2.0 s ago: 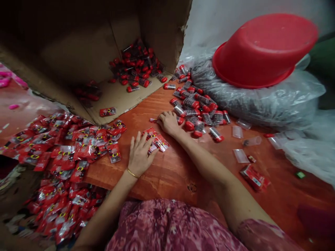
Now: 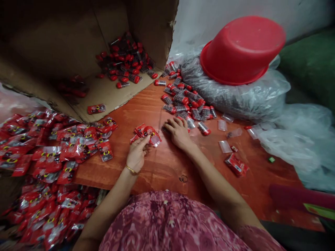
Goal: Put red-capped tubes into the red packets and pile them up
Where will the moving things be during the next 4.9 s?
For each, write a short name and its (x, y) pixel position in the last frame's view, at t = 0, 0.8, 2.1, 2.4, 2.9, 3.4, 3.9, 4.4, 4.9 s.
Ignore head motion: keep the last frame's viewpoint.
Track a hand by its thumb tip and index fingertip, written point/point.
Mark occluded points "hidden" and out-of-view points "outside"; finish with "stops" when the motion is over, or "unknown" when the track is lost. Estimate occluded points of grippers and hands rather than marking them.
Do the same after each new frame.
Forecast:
red printed packet: (152, 136) (158, 136) (163, 142) (163, 141) (160, 141) (160, 139) (150, 139) hidden hidden
red-capped tube: (167, 129) (174, 134) (174, 151) (172, 150) (167, 147) (166, 147) (152, 146) hidden hidden
left hand: (153, 136)/(149, 138) (157, 137)/(154, 139) (162, 139)/(160, 143) (165, 141)/(164, 142) (168, 142)/(167, 145) (164, 141)/(167, 148) (145, 139)/(150, 144) (39, 158)/(56, 150) (16, 192)/(24, 197)
right hand: (170, 128)/(163, 125) (172, 137)/(179, 136) (177, 153)/(175, 150) (177, 150)/(175, 148) (172, 151)/(169, 149) (166, 153)/(166, 148) (158, 149)/(161, 149) (184, 132)/(189, 126) (182, 133)/(189, 126)

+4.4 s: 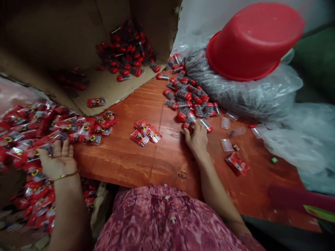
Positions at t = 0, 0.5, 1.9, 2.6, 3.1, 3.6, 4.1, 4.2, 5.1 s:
red printed packet: (153, 134) (153, 134) (162, 134) (159, 132) (160, 134) (166, 140) (161, 132) (160, 131) (155, 132)
red-capped tube: (189, 125) (189, 126) (191, 125) (189, 126) (183, 138) (177, 152) (170, 141) (167, 140) (160, 140)
left hand: (40, 148)/(57, 142) (19, 180)/(28, 185) (162, 134)/(160, 140) (160, 128)/(157, 131) (160, 130)/(158, 134) (165, 134)/(164, 138) (171, 138)/(168, 138) (170, 137)/(167, 137) (163, 136)/(162, 141)
right hand: (185, 128)/(191, 122) (184, 129)/(191, 122) (166, 135)/(165, 142) (187, 126)/(182, 122) (184, 141)/(180, 142) (178, 149)/(177, 154) (172, 143)/(169, 147) (171, 142)/(169, 146) (159, 146)/(159, 145)

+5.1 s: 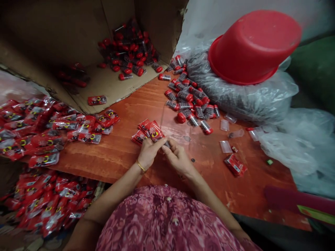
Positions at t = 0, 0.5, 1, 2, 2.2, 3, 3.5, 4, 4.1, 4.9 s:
red printed packet: (157, 132) (150, 135) (67, 154) stops
red-capped tube: (162, 141) (154, 139) hidden hidden hidden hidden hidden hidden hidden hidden
red printed packet: hidden hidden (148, 128) (149, 127) (151, 127) (168, 133) (168, 133) (170, 137) (170, 136) (158, 132)
red-capped tube: hidden (182, 116) (183, 119) hidden hidden (192, 131) (190, 139) (181, 147) (178, 147) (164, 138)
left hand: (165, 136)/(164, 142) (159, 138)/(160, 140) (79, 140)/(98, 138) (151, 126)/(151, 126) (153, 124)/(153, 125) (171, 132)/(166, 136) (170, 129)/(166, 133) (174, 134)/(172, 139) (175, 137)/(173, 137) (170, 133)/(169, 137)
right hand: (162, 146)/(160, 146) (153, 143)/(160, 145) (183, 122)/(181, 113) (172, 137)/(172, 130) (167, 135)/(166, 131) (180, 136)/(173, 136) (192, 143)/(187, 142) (185, 150)/(182, 152) (183, 149)/(179, 152) (170, 144)/(169, 143)

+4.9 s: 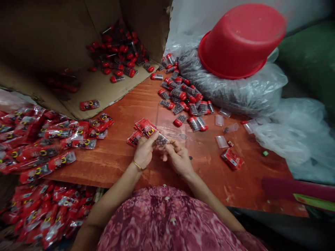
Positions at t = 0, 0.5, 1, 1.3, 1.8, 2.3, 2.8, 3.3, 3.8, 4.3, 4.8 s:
red printed packet: (152, 132) (119, 145) (85, 158) stops
red printed packet: hidden (144, 127) (145, 126) (145, 126) (158, 131) (155, 133) (157, 133) (158, 136) (157, 131) (155, 129) (81, 139)
red-capped tube: (180, 120) (179, 120) (171, 134) (173, 133) (176, 132) (176, 133) (176, 142) (172, 143) (166, 138) (161, 134) hidden
left hand: (164, 133)/(164, 137) (76, 147)/(96, 140) (147, 128)/(148, 126) (147, 127)/(148, 124) (158, 133)/(157, 136) (156, 131)/(152, 133) (156, 130)/(154, 133) (160, 133)/(159, 134) (164, 132)/(165, 136) (164, 135)/(163, 137) (87, 138)/(101, 136)
right hand: (165, 144)/(164, 143) (178, 123)/(176, 117) (170, 134)/(171, 130) (161, 133)/(160, 130) (162, 133)/(161, 142) (175, 134)/(172, 128) (176, 147)/(177, 138) (172, 150)/(173, 139) (163, 144)/(164, 135) (162, 141)/(164, 138) (186, 123)/(189, 120)

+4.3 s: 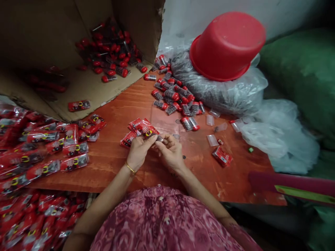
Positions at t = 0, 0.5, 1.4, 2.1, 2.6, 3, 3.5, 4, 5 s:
red printed packet: (149, 130) (70, 142) hidden hidden hidden hidden hidden hidden hidden
red printed packet: hidden (140, 127) (148, 125) (150, 133) (152, 133) (153, 136) (153, 136) (152, 133) (152, 130)
red-capped tube: (186, 123) (186, 121) (173, 132) (171, 129) (172, 147) (166, 147) (164, 142) (160, 141) (158, 140)
left hand: (159, 136)/(157, 137) (78, 141)/(93, 138) (148, 129)/(149, 125) (152, 131)/(149, 134) (153, 131)/(151, 135) (156, 135)/(154, 140) (162, 137)/(160, 138) (158, 134)/(161, 140) (155, 135)/(160, 141)
right hand: (157, 142)/(159, 139) (180, 123)/(183, 120) (153, 132)/(151, 132) (166, 134)/(165, 133) (180, 145)/(173, 143) (177, 145)/(168, 144) (173, 142)/(167, 139) (168, 139)/(162, 139) (166, 141)/(160, 138)

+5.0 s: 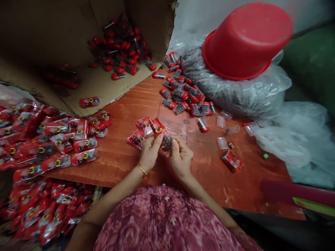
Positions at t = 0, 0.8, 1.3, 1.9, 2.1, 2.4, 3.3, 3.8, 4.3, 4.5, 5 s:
red printed packet: (159, 129) (174, 133) (174, 130) (177, 134) (176, 133) (175, 132) (169, 130) (171, 131) (168, 128) (169, 132) (169, 136)
red-capped tube: (165, 139) hidden hidden hidden hidden hidden hidden hidden (170, 136) (171, 142) (170, 147)
left hand: (161, 134)/(166, 141) (171, 139)/(174, 131) (170, 138)/(173, 131) (171, 139)/(173, 133) (170, 139)/(172, 133) (167, 140)/(171, 134) (171, 135)/(171, 132) (171, 136)/(172, 131) (172, 133)/(170, 135) (172, 133)/(172, 137) (173, 148)/(171, 142)
right hand: (172, 141)/(166, 138) (177, 137)/(174, 136) (177, 135)/(174, 136) (172, 138)/(171, 138) (169, 138)/(170, 135) (167, 138)/(169, 137) (174, 136)/(171, 138) (174, 134)/(170, 132) (175, 135)/(169, 134) (177, 139)/(171, 137) (176, 141)/(174, 142)

